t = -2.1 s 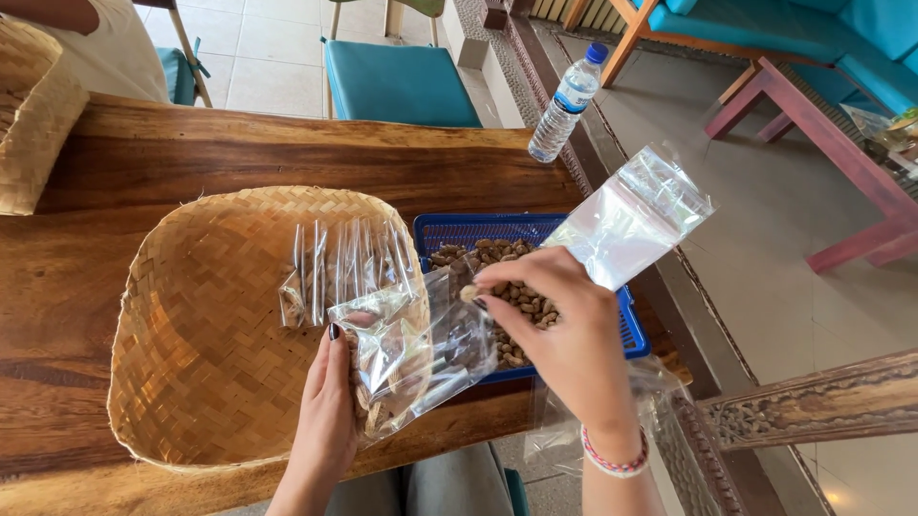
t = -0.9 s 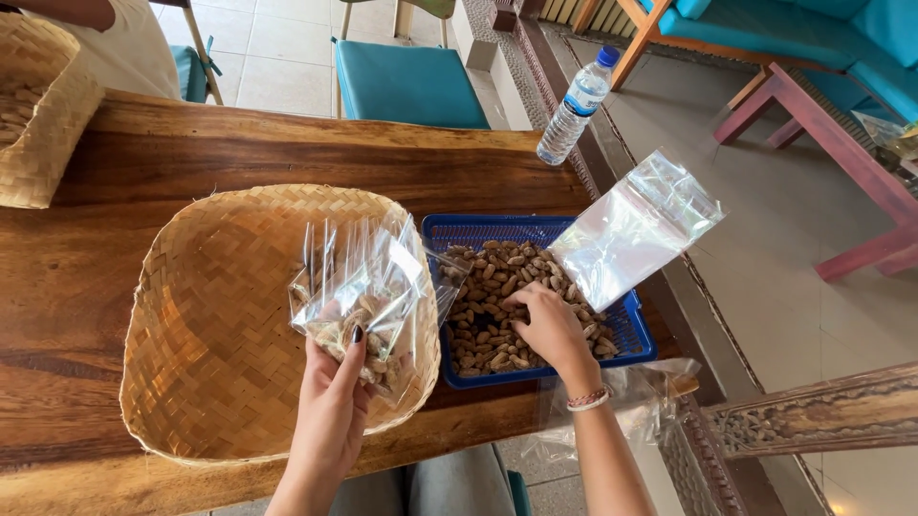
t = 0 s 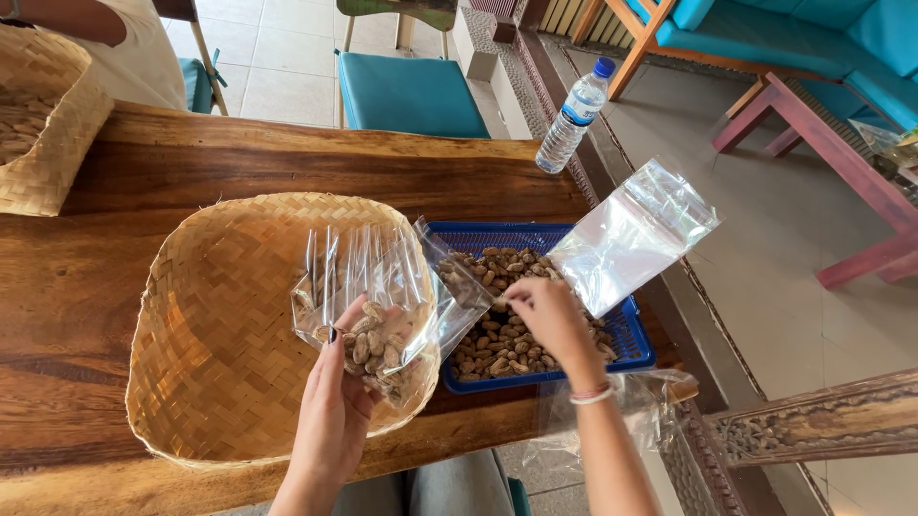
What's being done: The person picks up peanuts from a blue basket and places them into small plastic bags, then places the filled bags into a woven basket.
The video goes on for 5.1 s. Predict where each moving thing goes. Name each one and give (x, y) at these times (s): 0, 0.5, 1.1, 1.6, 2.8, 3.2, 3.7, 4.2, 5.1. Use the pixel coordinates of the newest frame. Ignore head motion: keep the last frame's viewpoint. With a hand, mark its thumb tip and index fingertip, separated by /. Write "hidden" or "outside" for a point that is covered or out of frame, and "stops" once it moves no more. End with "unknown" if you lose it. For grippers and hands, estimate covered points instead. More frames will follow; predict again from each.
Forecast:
clear plastic bag of peanuts: (399, 318) (396, 339) (407, 335) (407, 347) (350, 325) (366, 324) (376, 319) (380, 326) (387, 324)
peanut in shell: (499, 301) (450, 269) (461, 309) hidden hidden hidden hidden hidden hidden
left hand: (340, 339)/(364, 298) (345, 334)/(376, 322) (342, 334)/(371, 303) (337, 332)/(379, 314) (332, 338)/(359, 321) (354, 345)/(363, 335) (354, 341)/(355, 302) (341, 334)/(360, 320) (324, 338)/(361, 300)
right hand: (509, 304)/(503, 300) (465, 277)/(454, 258) (482, 319)/(471, 299) (451, 292)/(446, 275) (486, 338)/(476, 314) (470, 329)/(458, 294) (466, 313)/(463, 314) (520, 267)/(509, 248) (501, 302)/(488, 270)

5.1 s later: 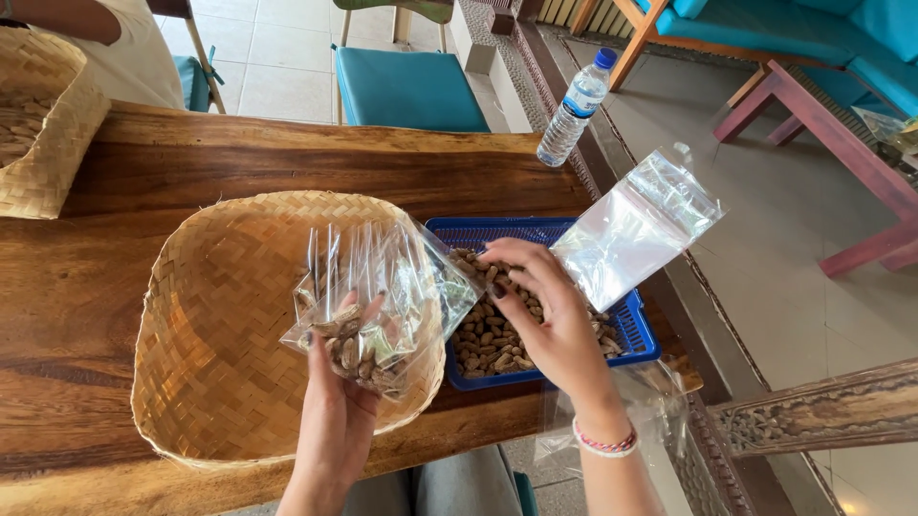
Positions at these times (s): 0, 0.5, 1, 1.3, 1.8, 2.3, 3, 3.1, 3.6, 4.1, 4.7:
clear plastic bag of peanuts: (382, 315) (398, 324) (465, 314) (459, 351) (457, 361) (453, 371) (455, 370) (450, 369) (447, 377) (447, 375) (452, 383)
left hand: (318, 330)/(355, 291) (336, 368)/(364, 317) (340, 383)/(359, 322) (424, 410)/(411, 342) (454, 425)/(415, 347) (449, 423)/(421, 357) (440, 423)/(417, 362) (423, 415)/(417, 358) (441, 430)/(408, 362) (442, 431)/(417, 368) (395, 398)/(415, 353)
right hand: (494, 290)/(481, 259) (447, 344)/(416, 321) (486, 369)/(516, 310) (517, 341)/(469, 329) (483, 410)/(479, 334) (482, 407)/(477, 350) (470, 425)/(460, 396) (470, 417)/(465, 386) (474, 434)/(457, 381) (477, 414)/(466, 382) (492, 392)/(467, 381)

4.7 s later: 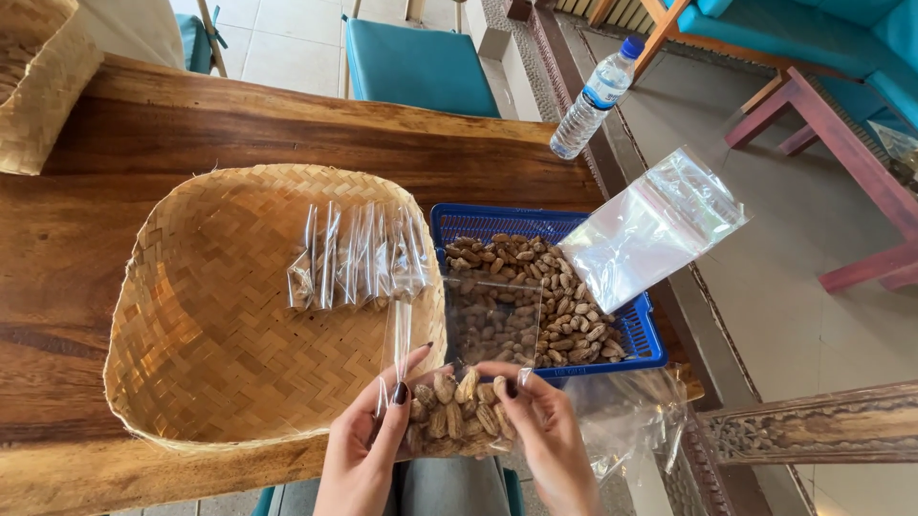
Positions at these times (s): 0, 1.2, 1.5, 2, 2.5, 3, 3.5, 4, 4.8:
clear plastic bag of peanuts: (462, 380) (458, 402) (452, 432) (453, 437) (457, 430) (462, 452) stops
left hand: (406, 393)/(427, 346) (396, 389)/(426, 349) (392, 401)/(416, 379) (399, 394)/(389, 405) (404, 404)/(427, 363) (411, 423)/(441, 403) (409, 410)/(418, 417) (424, 420)/(436, 382) (413, 424)/(431, 383)
right hand: (501, 391)/(476, 377) (514, 386)/(488, 361) (518, 388)/(503, 379) (526, 391)/(526, 403) (521, 407)/(503, 376) (524, 416)/(512, 405) (535, 413)/(536, 431) (541, 406)/(535, 434) (498, 465)/(506, 385)

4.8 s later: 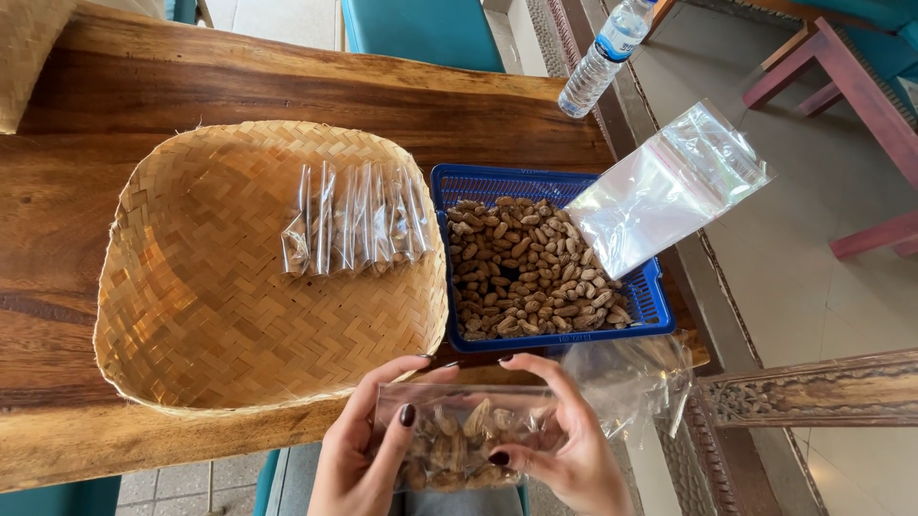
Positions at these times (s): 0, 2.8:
clear plastic bag of peanuts: (465, 437) (271, 232)
left hand: (408, 408)/(428, 365) (342, 450)/(302, 393)
right hand: (499, 449)/(508, 364) (263, 296)/(264, 276)

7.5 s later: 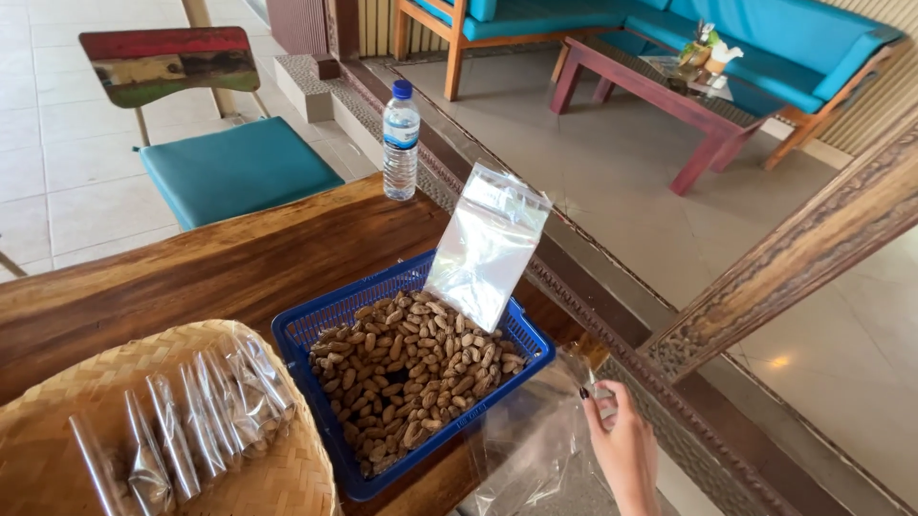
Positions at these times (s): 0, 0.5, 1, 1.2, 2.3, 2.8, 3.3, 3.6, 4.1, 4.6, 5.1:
empty clear plastic bag: (552, 423) (517, 448) (536, 449) (539, 444) (587, 379) (659, 390) (553, 489) (491, 515) outside outside outside
right hand: (586, 402)/(596, 391) (560, 399)/(556, 369) (569, 385)/(556, 366) (572, 388)/(560, 370) (645, 349)/(635, 331) (686, 411)/(677, 371) outside/(589, 510) outside/(554, 506) outside/(529, 490) outside/(511, 498) outside/(516, 505)

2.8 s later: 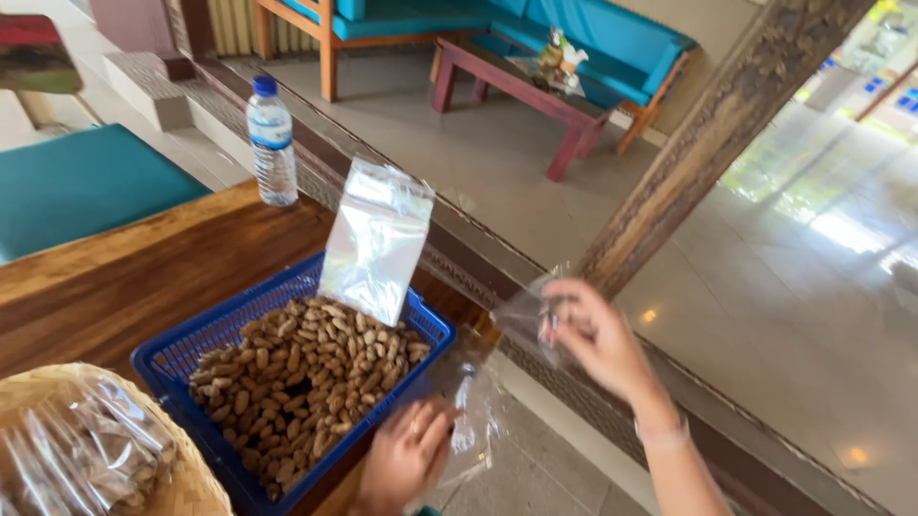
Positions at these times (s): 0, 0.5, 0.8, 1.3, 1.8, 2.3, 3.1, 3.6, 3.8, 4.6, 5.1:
empty clear plastic bag: (534, 315) (464, 428) (408, 455) (358, 491) (357, 484) (351, 489) (311, 432) (293, 402) (285, 401) (293, 398) (292, 396)
left hand: (446, 433)/(460, 414) (436, 451)/(435, 431) (396, 482)/(377, 471) outside/(239, 505) outside outside/(248, 501) (289, 479)/(243, 408) (310, 491)/(250, 340) (306, 498)/(241, 342) (291, 470)/(267, 389) (285, 472)/(263, 392)
right hand: (554, 326)/(544, 295) (513, 431)/(492, 428) (475, 465)/(455, 420) (410, 487)/(434, 415) (402, 468)/(422, 432) (399, 477)/(428, 438) (360, 438)/(321, 426) (296, 408)/(264, 387) (286, 424)/(271, 376) (312, 370)/(293, 340) (362, 358)/(350, 348)

